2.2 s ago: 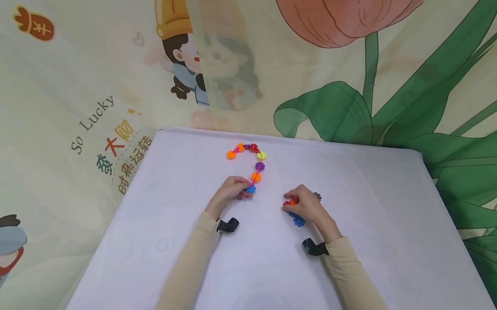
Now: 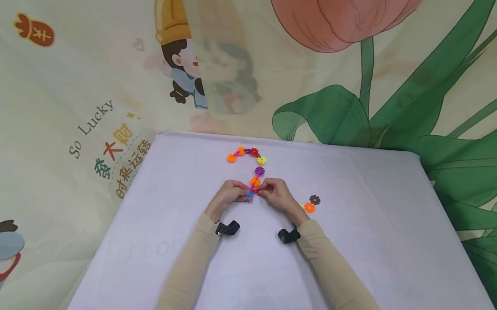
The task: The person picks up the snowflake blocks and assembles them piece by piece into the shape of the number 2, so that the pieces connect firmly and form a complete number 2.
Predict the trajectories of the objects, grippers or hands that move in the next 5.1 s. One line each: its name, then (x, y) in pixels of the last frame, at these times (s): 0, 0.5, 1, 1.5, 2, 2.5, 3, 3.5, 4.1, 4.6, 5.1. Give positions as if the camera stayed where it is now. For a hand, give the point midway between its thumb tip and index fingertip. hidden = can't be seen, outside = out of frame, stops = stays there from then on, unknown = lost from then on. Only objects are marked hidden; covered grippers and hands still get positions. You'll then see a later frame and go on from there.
multicolored snowflake block chain: (259, 171) (266, 174) (265, 173) (266, 174) (265, 173) (270, 177) (271, 176) stops
blue snowflake block: (291, 211) (291, 211) (289, 206) (267, 192) (264, 192) (262, 193) (267, 193) (267, 194) (268, 196) stops
dark brown snowflake block: (315, 200) (315, 200) (315, 200) (315, 200) (315, 200) (315, 200) (315, 198) (296, 194) (275, 196) stops
left hand: (249, 191) (250, 190) (251, 189) (255, 193) (253, 193) (254, 192) (258, 195) (257, 194) (259, 194) (260, 194) (266, 193)
right hand: (258, 193) (278, 204) (283, 207) (268, 190) (265, 190) (263, 191) (312, 201) (296, 195) (272, 198) (290, 197) (307, 204)

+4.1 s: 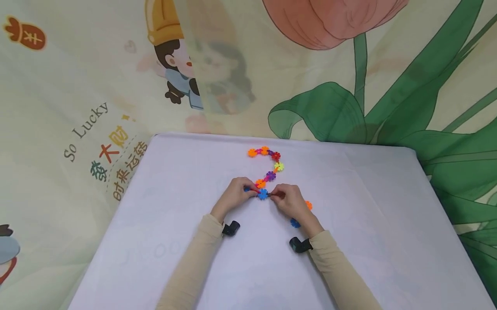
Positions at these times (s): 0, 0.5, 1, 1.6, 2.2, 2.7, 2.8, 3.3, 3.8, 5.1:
orange snowflake block: (308, 206) (308, 206) (306, 205) (281, 196) stops
orange snowflake block: (297, 214) (297, 214) (297, 214) (297, 214) (297, 214) (297, 214) (297, 214) (297, 214) (296, 211) (289, 194)
left hand: (257, 193) (258, 193) (264, 191) (268, 195) (268, 194) (268, 192) (269, 193) (270, 194) (270, 193) (273, 193)
right hand: (269, 197) (287, 195) (304, 202) (282, 193) (280, 194) (279, 193) (280, 192) (291, 198) (294, 208) (287, 195)

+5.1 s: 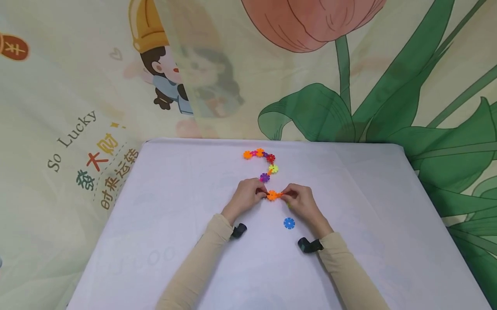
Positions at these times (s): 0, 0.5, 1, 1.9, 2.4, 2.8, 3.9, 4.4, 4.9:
yellow snowflake block: hidden (293, 203) (291, 204) (287, 196) stops
blue snowflake block: (289, 223) (289, 223) (289, 223) (289, 223) (289, 223) (289, 223) (297, 197) (299, 197) (293, 200)
left hand: (266, 195) (266, 196) (268, 194) (277, 196) stops
right hand: (280, 197) (291, 204) (290, 205) (289, 193) (288, 193) (290, 203) (299, 198) (297, 198) (288, 196)

